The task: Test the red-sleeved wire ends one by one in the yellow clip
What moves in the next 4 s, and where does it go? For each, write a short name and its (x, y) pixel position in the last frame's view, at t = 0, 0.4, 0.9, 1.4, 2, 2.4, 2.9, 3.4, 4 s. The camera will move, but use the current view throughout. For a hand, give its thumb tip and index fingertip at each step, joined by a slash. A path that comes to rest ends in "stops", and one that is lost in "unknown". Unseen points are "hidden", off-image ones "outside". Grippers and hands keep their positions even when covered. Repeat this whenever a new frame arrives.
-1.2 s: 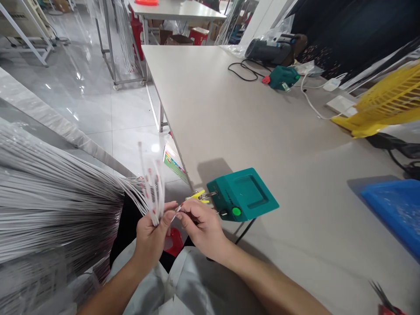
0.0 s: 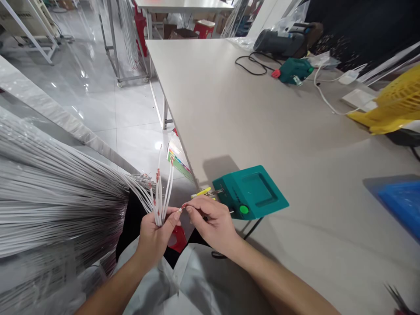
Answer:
bundle of white wires with red-sleeved ends: (159, 201) (170, 208) (158, 201) (156, 204) (158, 201) (160, 203) (161, 208) (161, 207) (164, 190)
left hand: (178, 212)/(180, 215) (181, 221)/(183, 224) (181, 217)/(180, 219) (183, 214)/(184, 215) (180, 209)/(179, 214) (185, 215)/(184, 216) (181, 217)/(181, 218) (182, 217)/(180, 218) (187, 202)/(184, 188)
right hand: (191, 207)/(185, 210) (190, 219)/(184, 222) (185, 217)/(183, 219) (189, 209)/(183, 210) (196, 218)/(192, 223) (191, 212)/(186, 214) (189, 214)/(192, 224) (202, 210)/(201, 217) (215, 191)/(214, 194)

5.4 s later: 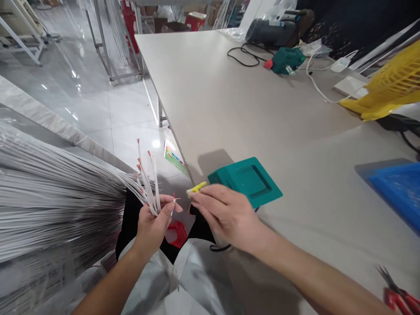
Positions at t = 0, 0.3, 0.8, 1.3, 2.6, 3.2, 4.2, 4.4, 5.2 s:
bundle of white wires with red-sleeved ends: (150, 192) (155, 197) (157, 196) (174, 205) (162, 204) (160, 205) (155, 201) (157, 203) (157, 206)
left hand: (174, 202)/(174, 202) (178, 210)/(180, 215) (177, 209)/(179, 212) (184, 217)/(186, 228) (182, 213)/(180, 209) (179, 214)/(181, 214) (181, 210)/(182, 213) (182, 212)/(184, 212) (181, 213)/(181, 215)
right hand: (196, 204)/(189, 195) (184, 212)/(177, 209) (187, 216)/(180, 214) (186, 205)/(184, 213) (186, 205)/(185, 212) (185, 214)/(179, 212) (186, 206)/(181, 209) (189, 209)/(181, 208) (188, 210)/(182, 209)

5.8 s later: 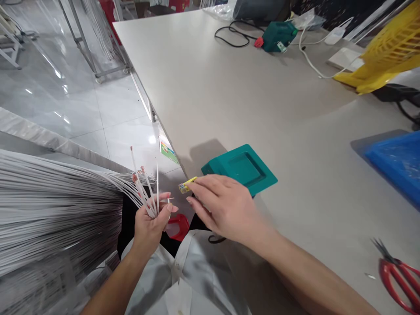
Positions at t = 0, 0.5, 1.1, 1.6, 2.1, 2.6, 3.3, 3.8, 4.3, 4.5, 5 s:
bundle of white wires with red-sleeved ends: (148, 197) (153, 188) (161, 187) (166, 191) (142, 197) (145, 203) (163, 214) (131, 208) (138, 202) (134, 202) (132, 202)
left hand: (171, 203)/(168, 195) (177, 195)/(173, 180) (181, 195)/(177, 181) (181, 197)/(179, 188) (167, 201)/(165, 199) (171, 211)/(172, 211) (173, 219)/(181, 219) (145, 206)/(154, 198) (153, 200)/(157, 194) (153, 198)/(159, 191) (152, 202)/(161, 196)
right hand: (191, 198)/(188, 189) (201, 179)/(198, 180) (202, 177)/(202, 183) (197, 191)/(191, 171) (187, 201)/(182, 188) (173, 205)/(169, 212) (176, 197)/(173, 204) (179, 196)/(178, 204) (170, 215)/(176, 225) (169, 216)/(165, 223) (170, 213)/(165, 219)

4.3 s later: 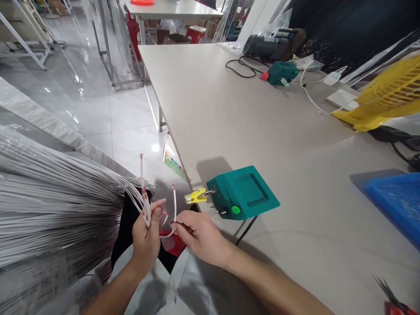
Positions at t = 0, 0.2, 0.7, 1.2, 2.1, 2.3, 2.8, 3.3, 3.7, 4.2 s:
bundle of white wires with red-sleeved ends: (145, 207) (142, 206) (140, 206) (145, 210) (141, 205) (148, 209) (157, 209) (149, 209) stops
left hand: (160, 207)/(163, 201) (160, 205)/(166, 199) (159, 209)/(167, 204) (166, 211)/(171, 205) (167, 209)/(168, 204) (173, 213)/(175, 210) (179, 217)/(180, 218) (176, 217)/(176, 215) stops
right hand: (175, 224)/(179, 235) (175, 224)/(170, 231) (175, 222)/(170, 227) (171, 230)/(168, 244) (176, 227)/(168, 223) (186, 213)/(178, 211) (184, 211)/(178, 217) (185, 211)/(185, 219) (183, 212)/(179, 216) (189, 210)/(182, 210)

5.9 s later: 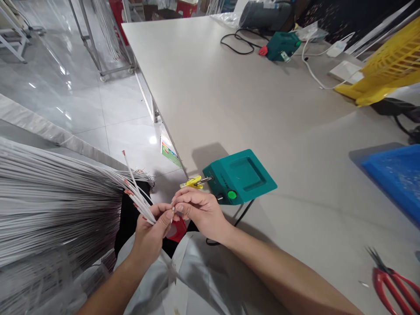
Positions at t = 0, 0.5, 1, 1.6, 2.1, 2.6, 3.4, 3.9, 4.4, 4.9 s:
bundle of white wires with red-sleeved ends: (142, 204) (147, 203) (142, 204) (135, 210) (134, 209) (153, 208) (153, 207) (139, 205) (150, 202) (159, 192)
left hand: (172, 209)/(175, 212) (173, 208)/(175, 212) (170, 206)/(172, 208) (166, 206)/(168, 206) (165, 206)/(167, 206) (175, 214)/(176, 219) (173, 213)/(176, 214) (168, 206)/(166, 204) (174, 207)/(171, 193) (183, 196)/(177, 181)
right hand: (175, 205)/(173, 210) (179, 210)/(175, 206) (181, 201)/(175, 199) (180, 200)/(175, 200) (180, 203)/(179, 210) (180, 209)/(175, 213) (179, 210)/(176, 214) (179, 205)/(176, 207) (191, 198)/(185, 190) (202, 180)/(199, 181)

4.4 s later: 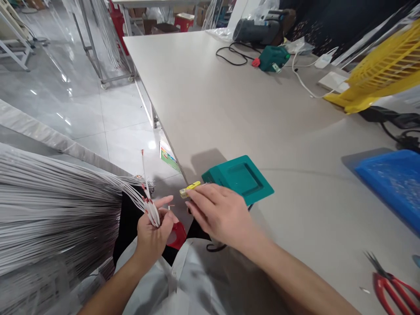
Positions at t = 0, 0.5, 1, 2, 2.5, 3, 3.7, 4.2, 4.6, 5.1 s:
bundle of white wires with red-sleeved ends: (151, 207) (160, 197) (165, 198) (140, 204) (149, 207) (148, 205) (136, 202) (156, 214) (136, 206) (153, 207)
left hand: (174, 212)/(171, 198) (183, 201)/(177, 187) (185, 202)/(179, 187) (166, 208)/(166, 207) (174, 215)/(177, 217) (170, 210)/(171, 205) (158, 199)/(160, 187) (176, 215)/(181, 202) (152, 202)/(158, 192) (171, 209)/(173, 205)
right hand: (191, 204)/(185, 195) (201, 186)/(198, 187) (202, 185)/(202, 191) (187, 207)/(178, 201) (175, 211)/(174, 215) (179, 239)/(181, 243) (169, 227)/(160, 216) (173, 206)/(173, 218) (173, 210)/(169, 215) (170, 215)/(168, 223)

